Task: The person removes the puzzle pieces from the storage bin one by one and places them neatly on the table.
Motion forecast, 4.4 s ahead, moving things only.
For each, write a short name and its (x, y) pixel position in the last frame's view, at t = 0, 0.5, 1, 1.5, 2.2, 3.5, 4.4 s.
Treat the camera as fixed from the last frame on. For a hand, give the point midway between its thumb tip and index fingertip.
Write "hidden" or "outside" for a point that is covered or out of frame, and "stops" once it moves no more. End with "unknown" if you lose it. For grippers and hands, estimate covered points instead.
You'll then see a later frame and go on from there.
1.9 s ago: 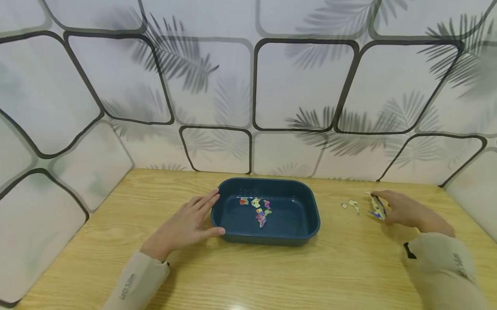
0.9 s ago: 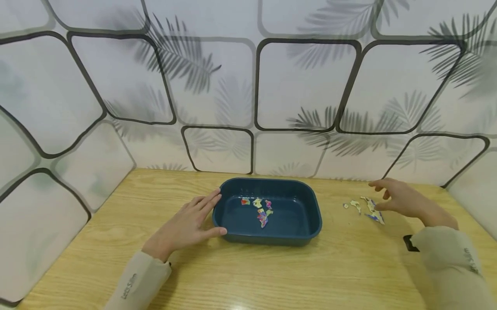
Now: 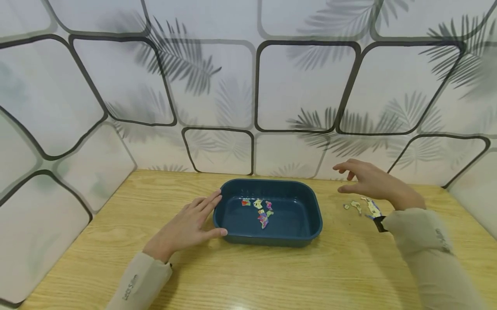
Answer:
right hand: (335, 180) (317, 179) (303, 179) (290, 184) (277, 193) (265, 217) (265, 222)

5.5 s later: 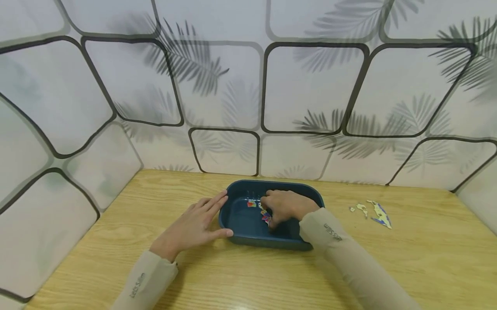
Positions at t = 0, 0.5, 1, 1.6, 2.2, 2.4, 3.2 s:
long purple puzzle piece: (266, 219) (271, 207) (278, 198) (290, 196) (305, 195) (312, 194) (332, 193)
right hand: (267, 223) (271, 210) (279, 200) (290, 199) (304, 198) (310, 197) (331, 196)

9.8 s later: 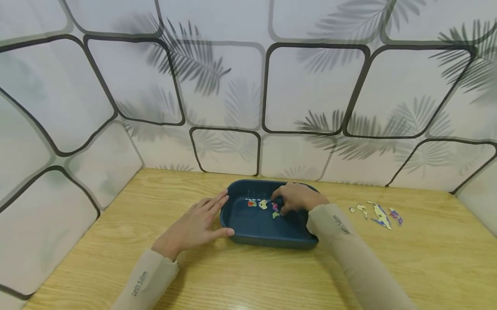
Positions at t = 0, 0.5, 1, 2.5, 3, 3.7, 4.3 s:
small pink puzzle piece: (275, 207) (277, 208) (276, 207) (301, 188) (323, 186) (340, 191) (365, 196)
right hand: (275, 207) (275, 208) (275, 209) (299, 189) (320, 188) (338, 192) (363, 197)

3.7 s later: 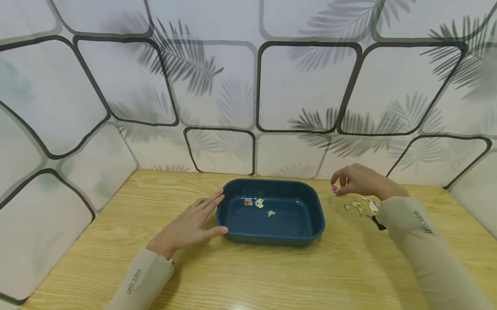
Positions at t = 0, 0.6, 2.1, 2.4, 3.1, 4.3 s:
small pink puzzle piece: (335, 189) (359, 193) (401, 211) stops
right hand: (332, 190) (357, 194) (402, 211) (404, 209) (374, 186) (332, 182)

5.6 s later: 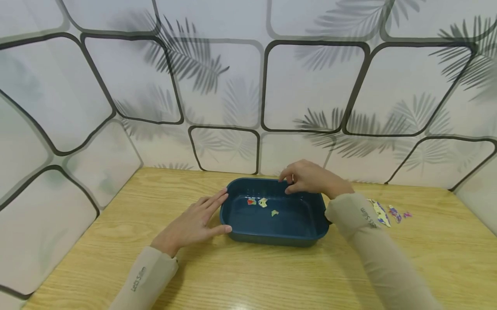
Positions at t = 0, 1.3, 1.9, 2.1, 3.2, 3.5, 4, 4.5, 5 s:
small pale green puzzle piece: (275, 213) (274, 213) (271, 212) (271, 212) (273, 212) (274, 213) (276, 213) (276, 212) (277, 203)
right hand: (282, 187) (277, 213) (274, 213) (275, 212) (273, 214) (274, 212) (273, 214) (274, 213) (273, 204)

